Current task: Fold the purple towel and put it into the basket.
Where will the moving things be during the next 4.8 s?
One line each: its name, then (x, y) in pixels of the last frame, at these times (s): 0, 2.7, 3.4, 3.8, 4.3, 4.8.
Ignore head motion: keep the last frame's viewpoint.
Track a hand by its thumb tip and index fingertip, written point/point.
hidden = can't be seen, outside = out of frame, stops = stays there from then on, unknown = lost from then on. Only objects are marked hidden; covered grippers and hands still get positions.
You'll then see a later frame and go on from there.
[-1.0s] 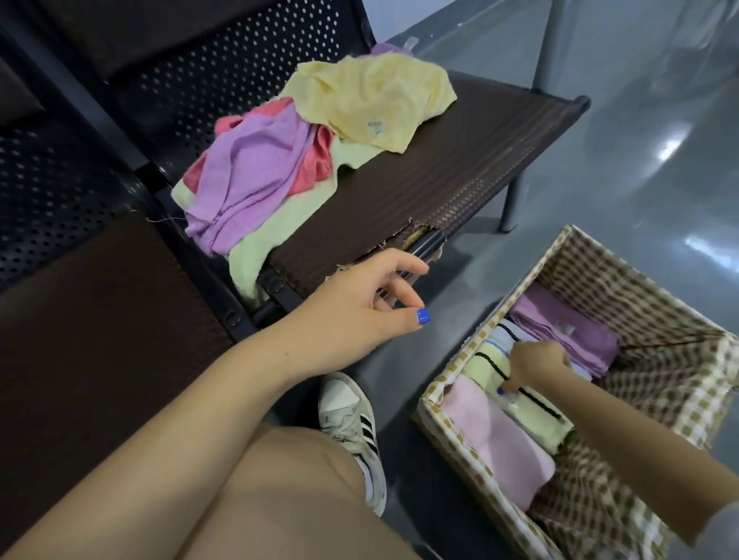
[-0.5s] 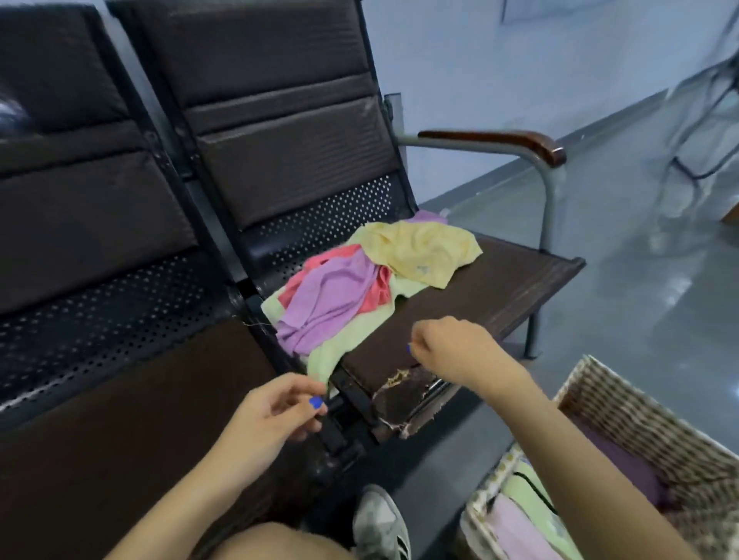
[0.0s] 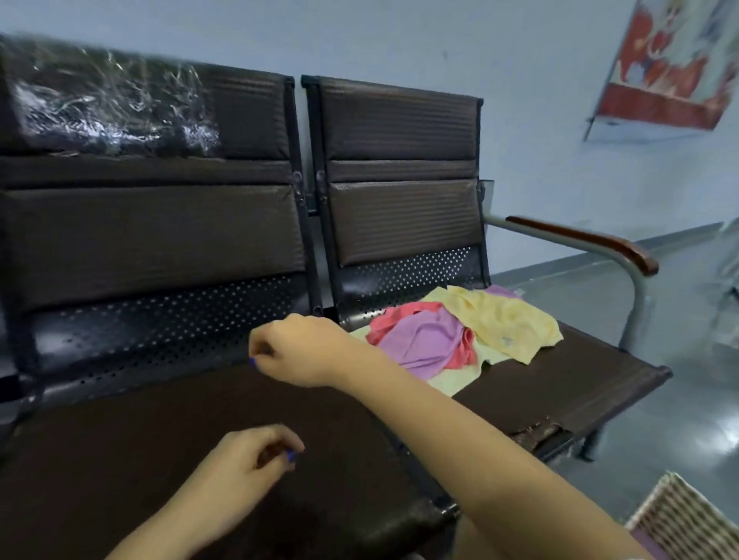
purple towel: (423, 342) (270, 456) (273, 466) (282, 467) (289, 470) (294, 466)
left hand: (291, 457)/(309, 457) (106, 411)/(89, 402) (166, 461)/(160, 446) (202, 441)/(204, 408) (184, 406)/(207, 413) (249, 403)/(258, 416)
right hand: (257, 353)/(254, 354) (233, 467)/(225, 477) (183, 447)/(190, 425) (166, 441)/(163, 458) (192, 421)/(210, 435) (222, 412)/(220, 417)

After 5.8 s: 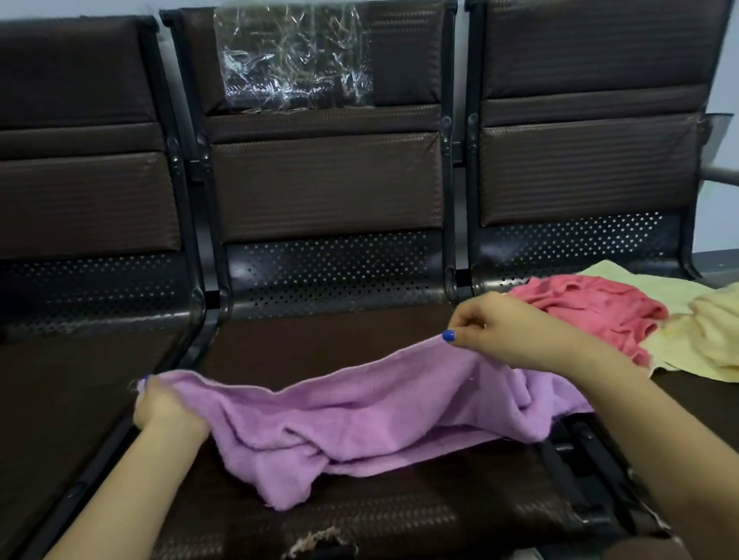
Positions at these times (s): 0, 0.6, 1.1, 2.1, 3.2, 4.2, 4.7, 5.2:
purple towel: (375, 416) (400, 416) (332, 426) (317, 393) (349, 433) (344, 431) (349, 423) (343, 422)
left hand: (173, 358)/(185, 366) (368, 350)/(386, 363) (234, 318)/(248, 312) (282, 308)/(292, 332) (378, 404)/(388, 405) (360, 383)/(359, 366) (357, 349)/(359, 355) (341, 334)/(337, 342)
right hand: (440, 332)/(452, 345) (339, 312)/(347, 328) (299, 402)/(321, 392) (390, 280)/(380, 290) (376, 362)/(378, 389) (366, 383)/(362, 368) (355, 353)/(361, 340) (354, 339)/(339, 339)

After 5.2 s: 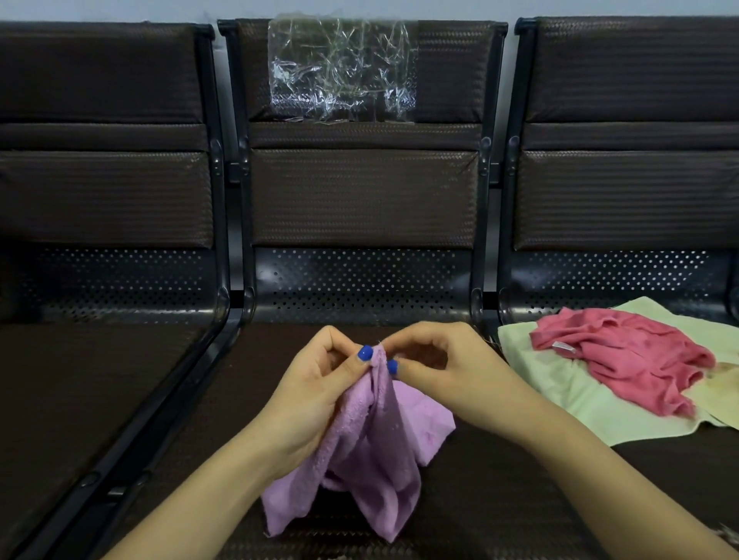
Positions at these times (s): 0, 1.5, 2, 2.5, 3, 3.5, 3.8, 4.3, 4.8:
purple towel: (367, 448) (385, 426) (406, 421) (416, 410) (431, 412) (443, 415) (444, 410) (438, 410) (457, 431)
left hand: (372, 354)/(366, 361) (394, 380)/(383, 393) (432, 387)/(393, 416) (436, 378)/(403, 408) (417, 419)/(388, 442) (332, 449)/(316, 435) (306, 413)/(276, 426) (298, 417)/(292, 414) (492, 433)/(472, 349)
right hand: (385, 360)/(369, 359) (438, 313)/(436, 316) (453, 303)/(444, 304) (468, 303)/(460, 306) (514, 291)/(502, 289) (573, 280)/(572, 287) (593, 285)/(590, 291) (630, 292)/(596, 287) (478, 367)/(466, 355)

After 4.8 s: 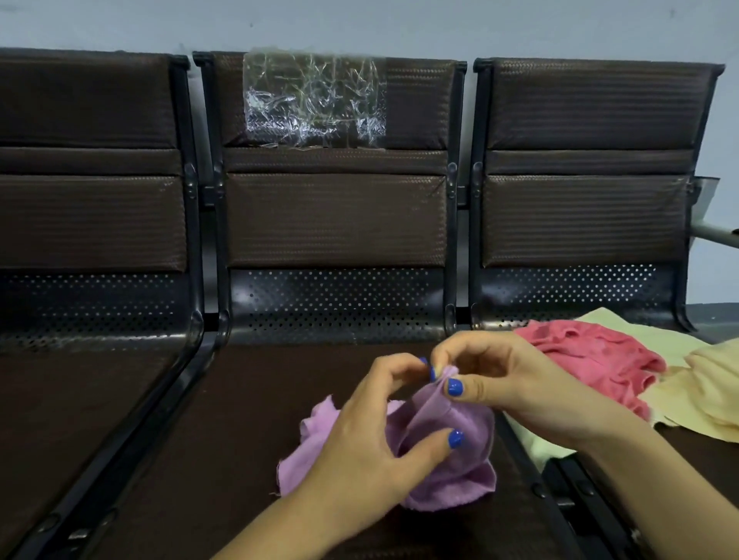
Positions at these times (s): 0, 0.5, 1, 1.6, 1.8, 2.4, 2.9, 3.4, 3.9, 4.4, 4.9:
purple towel: (427, 445) (447, 425) (432, 451) (422, 426) (419, 422) (408, 412) (397, 429) (389, 426) (394, 426) (399, 435) (395, 426)
left hand: (460, 445)/(439, 365) (463, 426)/(446, 384) (457, 483)/(422, 480) (352, 455)/(343, 477) (338, 460)/(308, 478) (306, 397)/(352, 354) (298, 402)/(308, 383) (293, 383)/(324, 341) (276, 412)/(326, 382) (290, 420)/(298, 413) (304, 437)/(287, 450)
right hand: (444, 382)/(433, 372) (472, 340)/(460, 337) (460, 340)/(450, 337) (536, 286)/(530, 288) (534, 286)/(519, 291) (540, 285)/(525, 293) (503, 309)/(486, 309) (505, 308)/(486, 306) (501, 304)/(491, 309) (512, 316)/(488, 308) (521, 296)/(507, 292)

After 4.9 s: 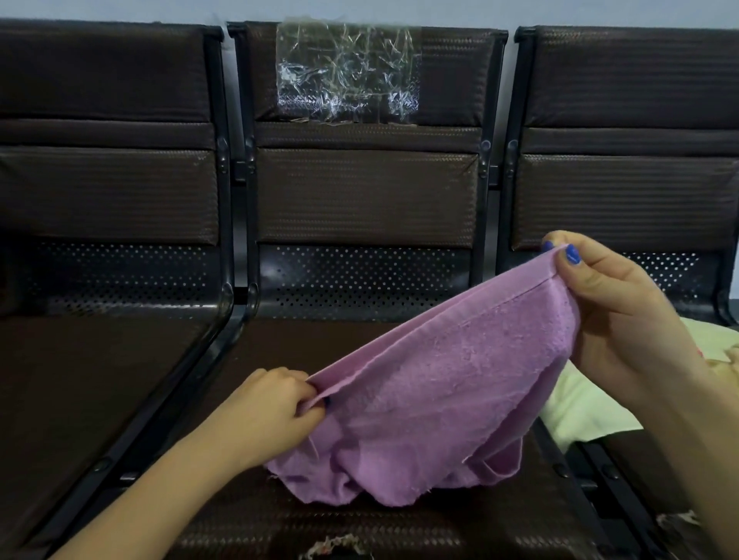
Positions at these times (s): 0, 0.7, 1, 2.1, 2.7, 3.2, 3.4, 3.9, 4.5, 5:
purple towel: (427, 393) (440, 379) (438, 375) (418, 513) (410, 485) (410, 480) (407, 471) (397, 465) (394, 463) (381, 396)
left hand: (334, 401)/(317, 413) (310, 390)/(289, 384) (289, 368)/(255, 353) (255, 381)/(223, 422) (265, 406)/(271, 417) (248, 400)/(255, 420) (243, 386)/(252, 402) (253, 364)/(263, 355) (269, 378)/(276, 369) (288, 323)/(293, 317)
right hand: (570, 265)/(553, 261) (612, 254)/(616, 253) (619, 267)/(621, 269) (551, 378)/(543, 376) (527, 389)/(533, 399) (528, 371)/(523, 374) (526, 358)/(523, 359) (497, 360)/(498, 361) (492, 373)/(484, 377) (460, 324)/(456, 325)

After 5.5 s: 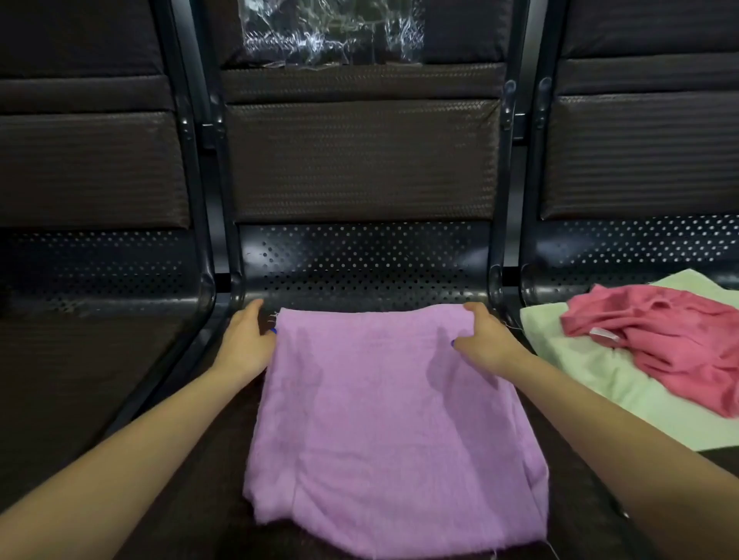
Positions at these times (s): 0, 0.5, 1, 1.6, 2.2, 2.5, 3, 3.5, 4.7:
purple towel: (393, 421) (391, 442) (395, 424) (387, 403) (386, 415) (386, 426) (385, 438) (388, 444) (382, 400)
left hand: (275, 331)/(261, 297) (293, 521)/(249, 550) (290, 476)/(274, 486) (228, 435)/(227, 444) (207, 426)/(210, 413) (203, 487)/(206, 458) (185, 538)/(206, 515) (180, 552)/(194, 542) (200, 445)/(220, 440)
right hand: (455, 338)/(464, 303) (497, 481)/(526, 486) (500, 515)/(516, 467) (511, 431)/(514, 388) (518, 473)/(517, 414) (538, 489)/(531, 448) (550, 491)/(586, 508) (584, 535)/(616, 551) (550, 409)/(529, 406)

